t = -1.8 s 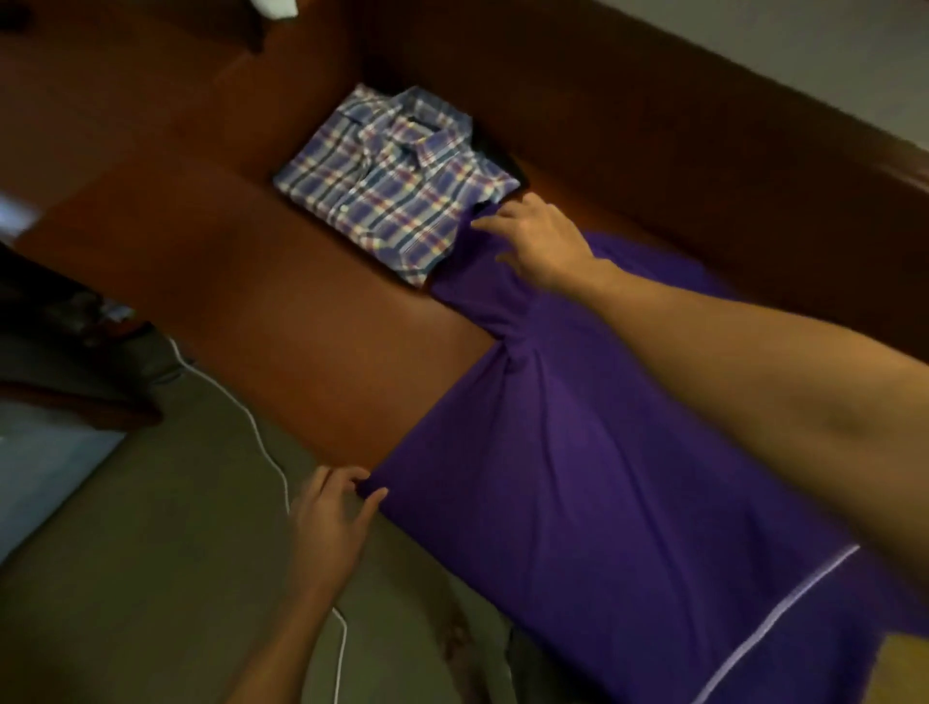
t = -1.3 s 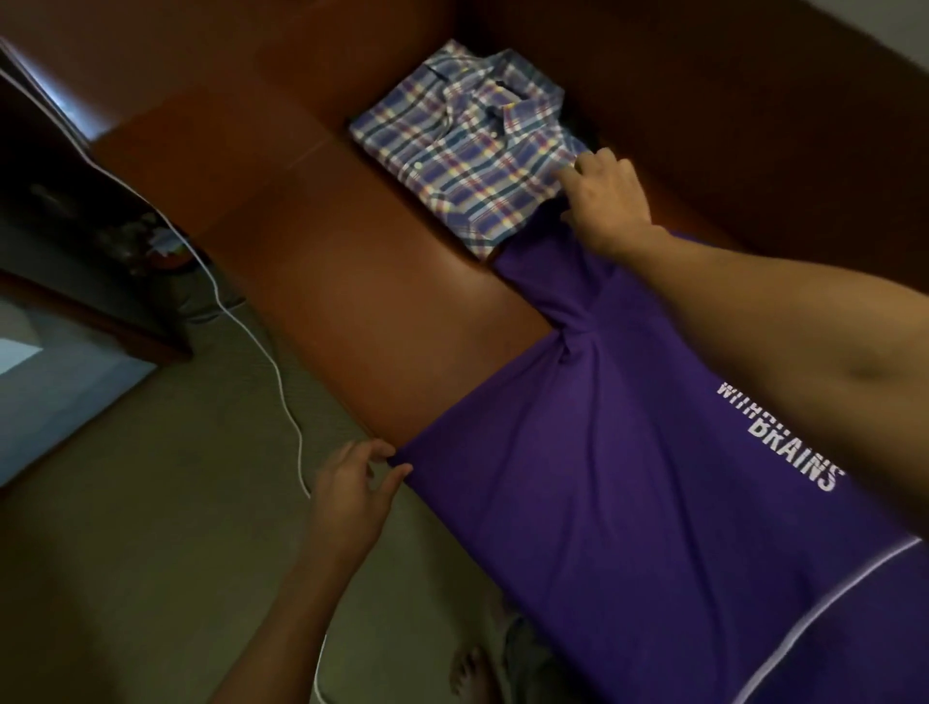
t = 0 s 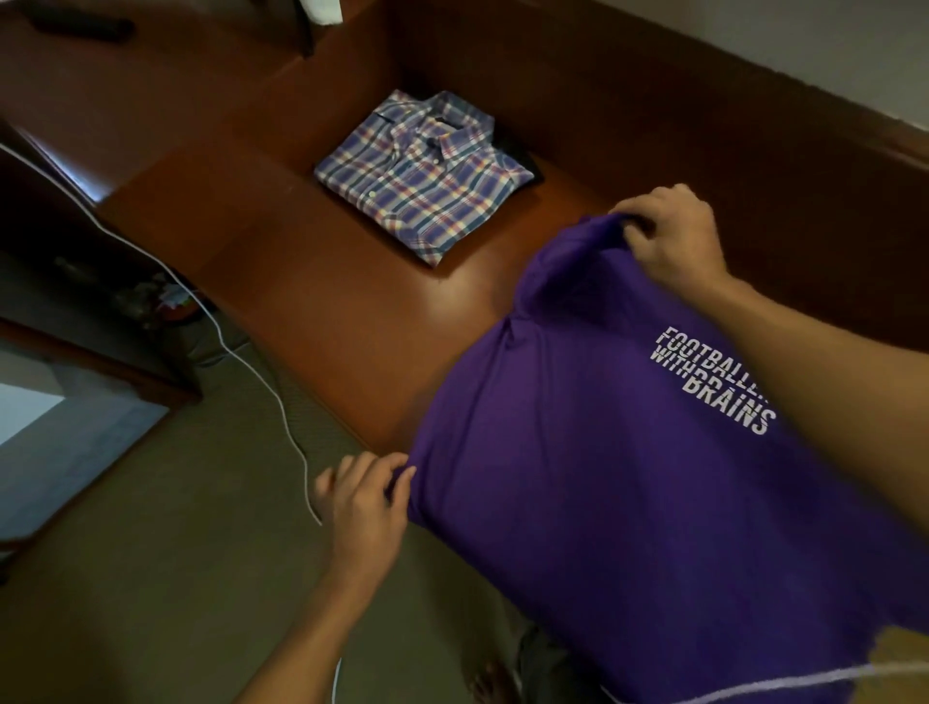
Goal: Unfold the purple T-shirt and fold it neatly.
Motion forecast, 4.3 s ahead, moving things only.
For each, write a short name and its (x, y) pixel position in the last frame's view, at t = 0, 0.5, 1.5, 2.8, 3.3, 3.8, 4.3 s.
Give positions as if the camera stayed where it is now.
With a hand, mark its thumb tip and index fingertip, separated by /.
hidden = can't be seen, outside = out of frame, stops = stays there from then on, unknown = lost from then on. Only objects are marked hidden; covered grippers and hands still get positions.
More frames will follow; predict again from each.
purple T-shirt: (660, 472) (687, 477) (698, 494) (691, 483) (698, 464) (707, 459) (694, 469)
left hand: (405, 472)/(403, 465) (419, 494)/(415, 490) (425, 519)/(428, 509) (601, 301)/(617, 292) (620, 252)/(649, 249) (644, 253)/(670, 249) (661, 240)/(658, 234)
right hand: (626, 224)/(616, 213) (615, 340)/(615, 300) (680, 369)/(668, 356) (738, 344)/(764, 369) (737, 359)/(747, 359) (776, 385)/(788, 389) (777, 386)/(822, 390)

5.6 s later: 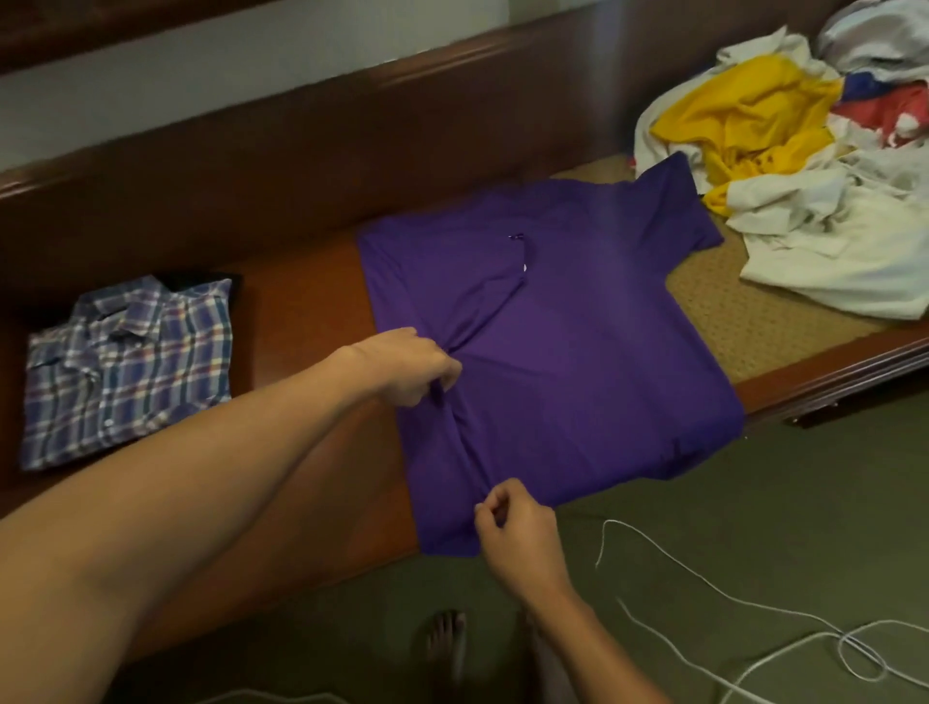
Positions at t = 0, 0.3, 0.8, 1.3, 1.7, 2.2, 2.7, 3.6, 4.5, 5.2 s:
purple T-shirt: (544, 356) (554, 356) (554, 351) (548, 355) (529, 343) (526, 339) (527, 344) (542, 328) (549, 313) (553, 305)
left hand: (423, 385)/(443, 390) (458, 365)/(476, 367) (441, 390)/(464, 367) (425, 336)/(433, 314) (380, 290)/(387, 273) (384, 254)/(387, 232) (400, 253)/(398, 240) (375, 248)/(378, 239) (382, 236)/(389, 234) (505, 225)/(506, 213)
right hand: (479, 505)/(485, 511) (521, 501)/(526, 493) (534, 454)/(546, 435) (558, 288)/(570, 279) (532, 248)/(544, 234) (511, 242)/(524, 222) (517, 236)/(520, 238) (520, 285)/(516, 279) (570, 267)/(551, 259) (725, 156)/(719, 151)

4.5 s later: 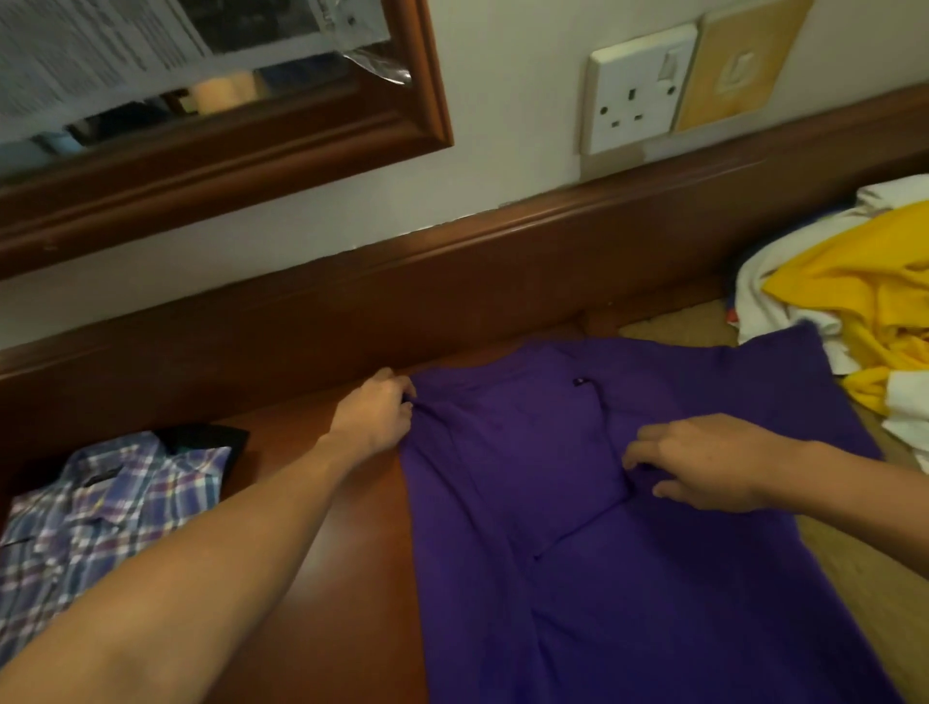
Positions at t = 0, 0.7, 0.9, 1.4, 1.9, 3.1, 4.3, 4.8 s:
purple T-shirt: (617, 552) (621, 521) (614, 507) (618, 488) (636, 510) (656, 569) (615, 620) (588, 638)
left hand: (405, 405)/(414, 398) (559, 403)/(561, 381) (564, 397)/(571, 384) (577, 389)/(592, 382) (631, 379)/(644, 371) (658, 399)/(629, 370) (529, 386)/(522, 361) (495, 425)/(477, 391)
right hand: (649, 495)/(622, 471) (883, 348)/(869, 332) (927, 334)/(919, 275) (886, 332)/(902, 318) (796, 408)/(834, 394) (747, 496)/(778, 470) (764, 687)/(780, 670) outside

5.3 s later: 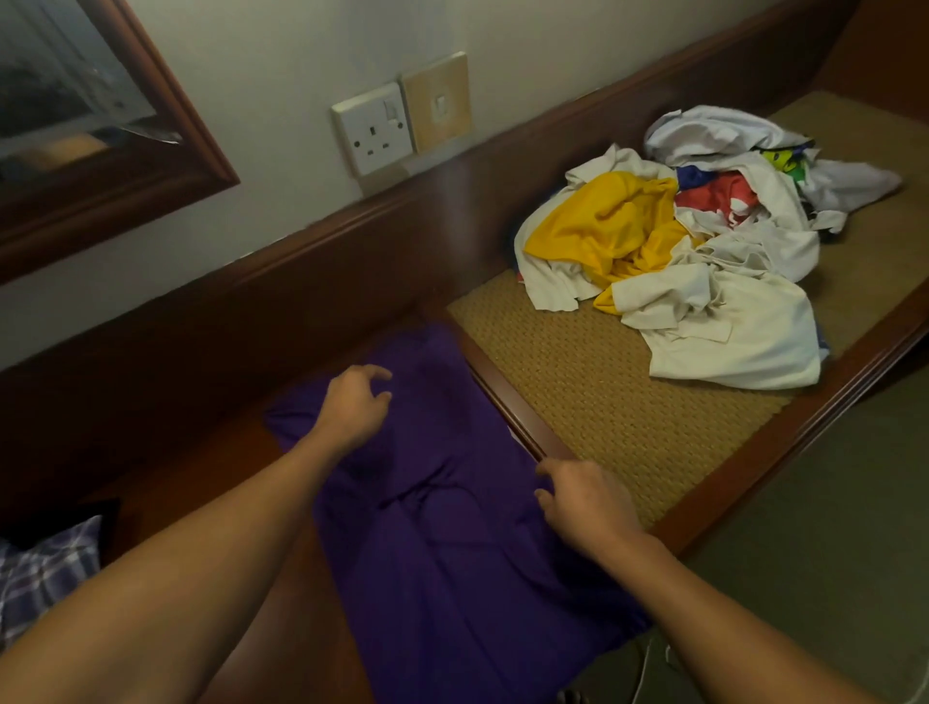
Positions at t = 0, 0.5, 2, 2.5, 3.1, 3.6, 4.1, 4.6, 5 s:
purple T-shirt: (450, 523) (458, 513) (445, 526) (435, 547) (437, 568) (431, 566) (429, 573) (419, 562) (401, 561)
left hand: (387, 395)/(388, 378) (440, 352)/(422, 338) (384, 384)/(366, 376) (358, 396)/(337, 372) (417, 527)/(418, 476) (399, 504)/(392, 479) (352, 494)/(355, 468) (333, 535)/(349, 498) (286, 494)/(289, 482)
right hand: (535, 487)/(535, 469) (526, 490)/(536, 470) (569, 609)/(587, 589) (603, 657)/(621, 621) (607, 700)/(617, 701) outside/(574, 696) outside (529, 685)/(536, 669) (418, 576)/(416, 546)

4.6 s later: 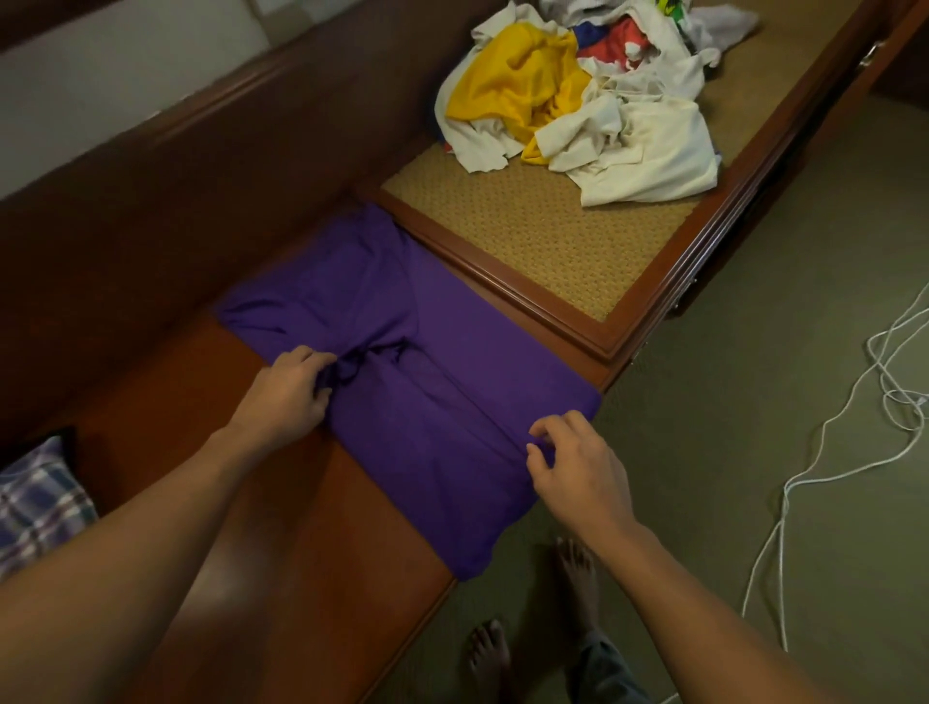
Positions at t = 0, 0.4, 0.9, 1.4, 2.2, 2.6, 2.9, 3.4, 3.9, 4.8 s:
purple T-shirt: (414, 377) (396, 377) (412, 376) (395, 356) (385, 340) (377, 338) (380, 343) (382, 359) (414, 387) (447, 399)
left hand: (323, 393)/(329, 360) (265, 361)/(265, 352) (295, 305)/(286, 308) (243, 313)/(222, 303) (276, 321)/(259, 322) (250, 323)/(228, 306) (267, 323)/(249, 306) (331, 396)/(322, 371) (372, 443)/(353, 419) (513, 574)/(484, 577)
right hand: (531, 446)/(533, 435) (415, 384)/(408, 362) (334, 333)/(345, 332) (385, 292)/(371, 281) (363, 222)/(359, 220) (347, 225)/(338, 210) (354, 267)/(335, 244) (408, 335)/(384, 308) (462, 382)/(435, 350) (612, 430)/(607, 411)

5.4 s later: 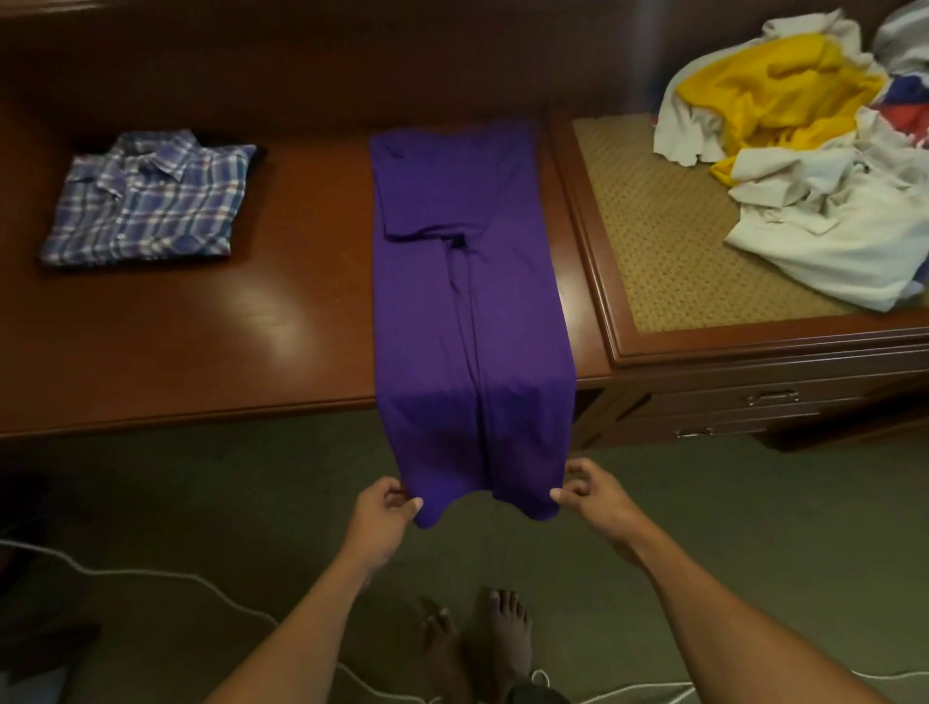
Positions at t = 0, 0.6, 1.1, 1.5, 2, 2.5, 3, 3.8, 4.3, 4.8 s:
purple T-shirt: (472, 312) (475, 322) (458, 238) (458, 230) (461, 238) (460, 239) (462, 237) (453, 180) (450, 158) (456, 187)
left hand: (417, 505)/(414, 502) (373, 498)/(379, 473) (361, 327)/(363, 314) (375, 245)/(375, 240) (383, 249)/(376, 241) (394, 364)/(395, 343) (376, 358)/(387, 348) (348, 232)/(358, 218) (350, 114)/(353, 114) (397, 165)/(401, 151)
right hand: (551, 497)/(554, 482) (577, 456)/(579, 463) (567, 288)/(571, 282) (537, 213)/(531, 210) (528, 252)/(531, 229) (538, 351)/(527, 321) (557, 333)/(541, 330) (565, 206)/(559, 204) (535, 92)/(538, 94) (499, 143)/(503, 131)

